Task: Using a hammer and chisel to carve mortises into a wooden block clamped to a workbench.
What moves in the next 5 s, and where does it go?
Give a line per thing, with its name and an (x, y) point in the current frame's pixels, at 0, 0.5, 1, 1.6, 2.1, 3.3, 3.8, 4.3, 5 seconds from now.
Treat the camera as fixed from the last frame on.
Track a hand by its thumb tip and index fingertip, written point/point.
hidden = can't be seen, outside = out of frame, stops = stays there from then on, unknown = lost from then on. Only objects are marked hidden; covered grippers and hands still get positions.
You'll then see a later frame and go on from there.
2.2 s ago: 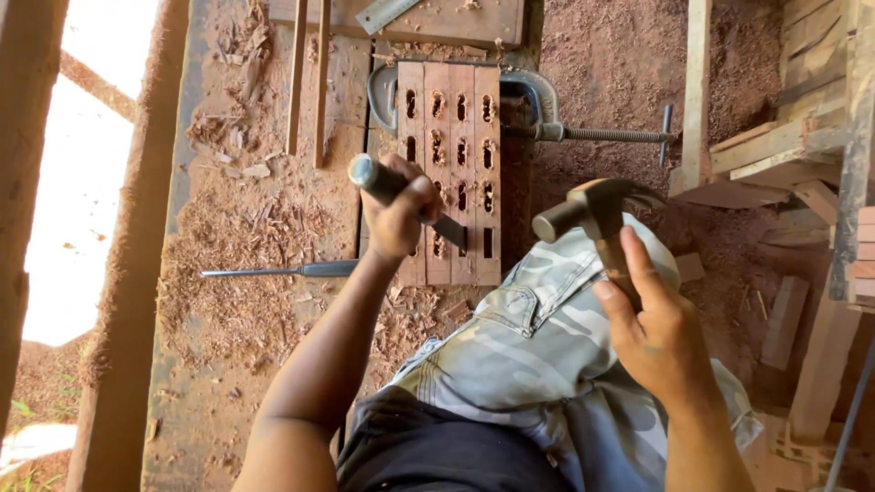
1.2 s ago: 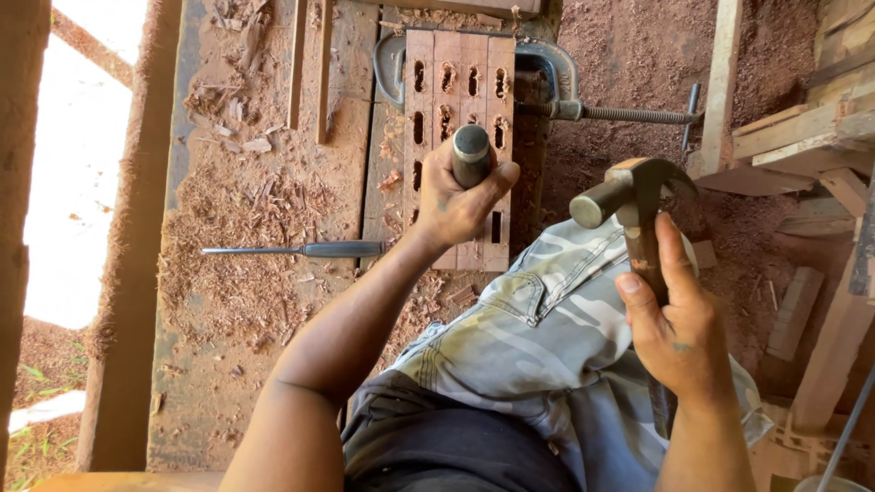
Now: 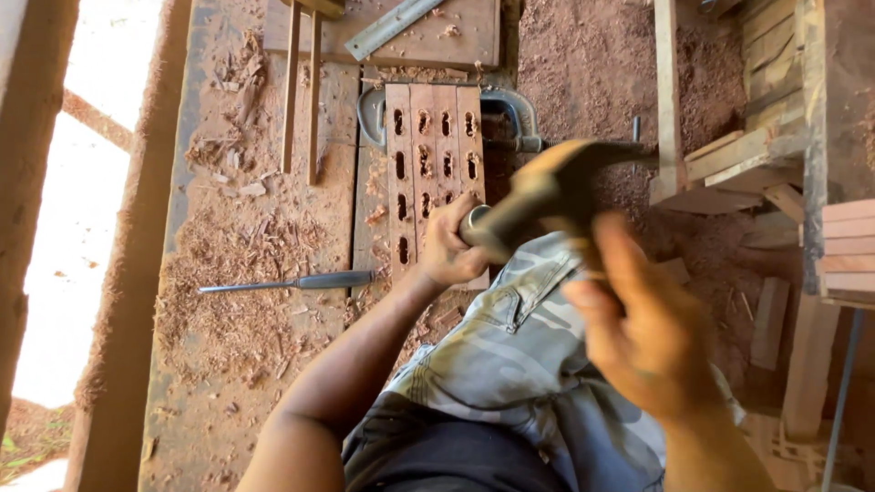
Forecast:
claw hammer: (581, 225) (612, 295) (672, 324) (497, 245) (491, 258) (568, 257) (484, 259) (541, 240) (578, 229)
wide chisel with dark handle: (474, 227) (409, 235) (432, 222) hidden hidden (436, 231) (443, 273) (449, 308) (290, 235)
left hand: (506, 234)/(485, 223) (443, 232)/(432, 234) (467, 220)/(453, 223) (481, 230)/(465, 228) (478, 243)/(476, 232) (473, 227)/(449, 236) (474, 237)/(457, 235) (472, 299)/(458, 297) (315, 256)/(321, 241)
right hand: (583, 289)/(608, 227) (587, 319)/(601, 273) (637, 351)/(673, 286) (547, 323)/(557, 282) (523, 308)/(521, 258) (557, 306)/(588, 254) (506, 312)/(508, 261) (537, 283)/(554, 232) (565, 273)/(589, 225)

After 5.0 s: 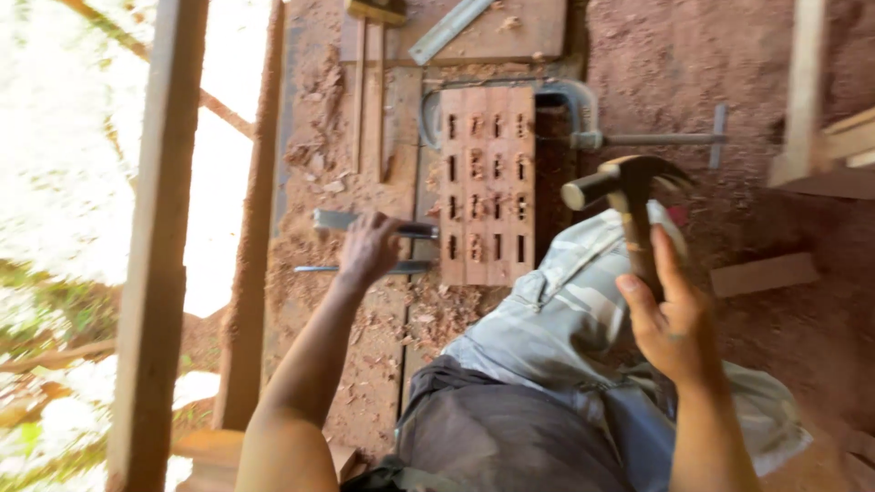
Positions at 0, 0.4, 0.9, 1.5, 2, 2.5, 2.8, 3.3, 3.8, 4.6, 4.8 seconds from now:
claw hammer: (636, 232) (656, 238) (634, 231) (631, 230) (629, 234) (754, 209) (531, 239) (612, 252) (638, 251) (681, 233) (678, 231)
narrow chisel with wooden handle: (335, 268) (368, 280) (421, 172) (382, 174) (378, 188) (376, 235) (412, 250) (458, 269) (537, 219) (545, 302) (539, 247)
left hand: (395, 242)/(399, 228) (407, 271)/(409, 260) (499, 172)/(469, 137) (501, 210)/(502, 204) (510, 201)/(493, 212) (500, 225)/(480, 232) (509, 255)/(499, 252) (526, 236)/(515, 245) (550, 222)/(542, 225) (521, 402)/(551, 381) (547, 286)/(509, 293)
right hand: (618, 279)/(649, 228) (643, 288)/(673, 236) (615, 282)/(647, 230) (612, 274)/(646, 221) (611, 278)/(645, 226) (681, 266)/(738, 198) (575, 311)/(569, 242) (630, 323)/(644, 259) (635, 303)/(654, 248) (666, 272)/(696, 218) (661, 273)/(695, 219)

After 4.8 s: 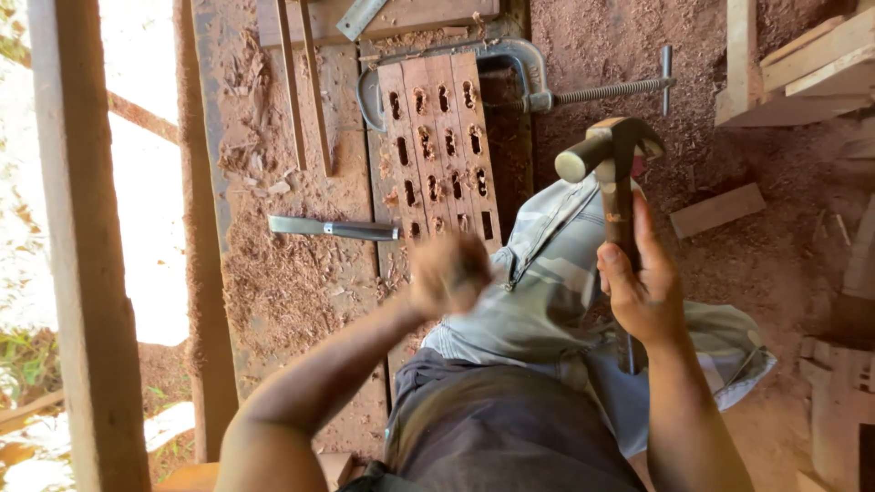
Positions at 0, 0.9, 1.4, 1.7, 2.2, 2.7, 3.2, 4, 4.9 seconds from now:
claw hammer: (617, 208) (614, 214) (609, 216) (658, 220) (505, 277) (502, 259) (614, 179) (608, 197) (602, 197)
narrow chisel with wooden handle: (462, 271) (381, 224) (389, 234) (402, 251) (424, 250) (442, 248) (455, 247) (362, 160) (416, 205)
left hand: (498, 279)/(462, 291) (386, 218)/(389, 226) (405, 224)/(400, 237) (438, 240)/(423, 252) (455, 237)/(447, 241) (484, 206)/(480, 214) (487, 243)/(471, 244) (400, 166)/(382, 130) (456, 193)/(442, 199)
right hand: (606, 251)/(632, 193) (602, 252)/(625, 196) (594, 256)/(620, 197) (597, 285)/(647, 214) (547, 329)/(539, 279) (563, 311)/(553, 253) (601, 221)/(624, 166) (594, 231)/(620, 175) (591, 239)/(617, 187)

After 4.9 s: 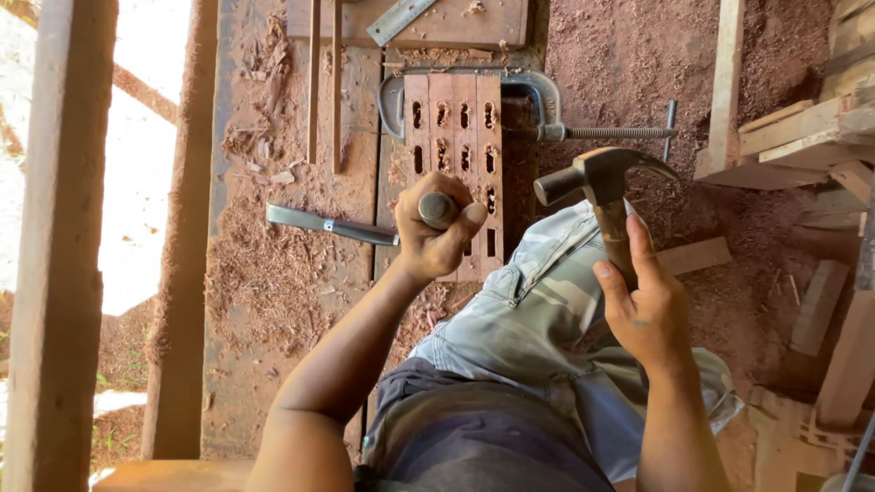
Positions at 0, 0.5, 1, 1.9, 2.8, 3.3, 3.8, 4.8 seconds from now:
claw hammer: (612, 230) (636, 278) (546, 310) (650, 311) (598, 283) (594, 284) (494, 265) (636, 231)
narrow chisel with wooden handle: (439, 213) (474, 260) (488, 272) (494, 190) (411, 203) (448, 221) (465, 188) (488, 143)
left hand: (482, 207)/(465, 211) (507, 256)/(484, 259) (516, 273)/(499, 267) (523, 208)/(510, 215) (425, 175)/(427, 184) (485, 213)/(461, 221) (492, 228)/(484, 211) (514, 65)/(502, 85)
right hand: (597, 268)/(628, 221) (617, 307)/(658, 264) (564, 356)/(574, 312) (630, 345)/(668, 295) (582, 317)/(612, 269) (581, 321)/(611, 271) (526, 318)/(520, 270) (623, 269)/(652, 222)

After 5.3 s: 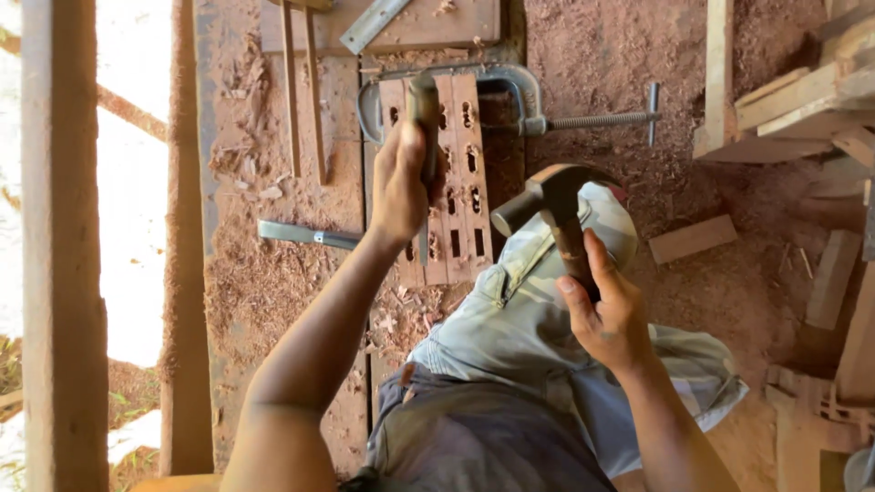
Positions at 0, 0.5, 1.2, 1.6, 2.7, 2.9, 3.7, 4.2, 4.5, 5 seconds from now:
claw hammer: (570, 243) (567, 243) (561, 253) (552, 264) (560, 258) (564, 260) (579, 279) (637, 273) (580, 264) (553, 249)
narrow chisel with wooden handle: (425, 157) (439, 177) (448, 154) (445, 187) (406, 247) (423, 252) (460, 202) (460, 340) (436, 290) (385, 227)
left hand: (414, 124)/(445, 130) (475, 166)/(460, 170) (465, 90)/(455, 97) (464, 89)/(476, 85) (445, 239)/(433, 242) (462, 243)/(448, 252) (486, 201)/(474, 212) (503, 393)/(490, 382) (481, 353)/(466, 339) (410, 207)/(402, 216)
right hand: (560, 280)/(581, 233) (557, 282)/(579, 236) (553, 287)/(578, 243) (549, 296)/(569, 252) (551, 293)/(574, 249) (556, 297)/(579, 252) (582, 338)/(598, 275) (623, 323)/(650, 257) (575, 307)/(595, 255) (547, 292)/(567, 245)

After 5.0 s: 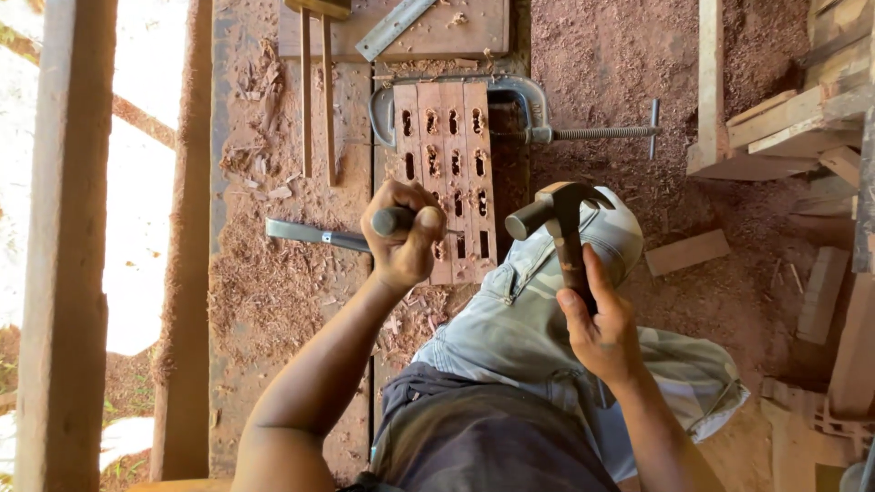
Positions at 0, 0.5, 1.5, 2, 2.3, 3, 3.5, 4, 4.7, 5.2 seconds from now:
claw hammer: (570, 253) (623, 293) (594, 241) (584, 246) (576, 255) (562, 253) (575, 254) (572, 256) (568, 275) (561, 275)
narrow chisel with wooden handle: (407, 225) (461, 283) (472, 158) (460, 165) (427, 193) (450, 214) (458, 173) (372, 193) (397, 251) (412, 215)
left hand: (433, 207)/(424, 215) (489, 269)/(474, 267) (501, 103)/(497, 115) (470, 124)/(482, 118) (461, 198)/(450, 177) (485, 202)/(457, 213) (481, 109)/(476, 120) (415, 194)/(391, 188) (426, 222)/(415, 229) (436, 208)/(421, 204)
right hand: (564, 295)/(584, 249) (598, 336)/(634, 294) (590, 284)/(609, 238) (582, 290)/(600, 244) (572, 294)/(591, 248) (563, 291)/(579, 247) (572, 292)/(591, 248) (568, 302)/(586, 259) (566, 314)/(584, 270) (561, 311)/(576, 267)

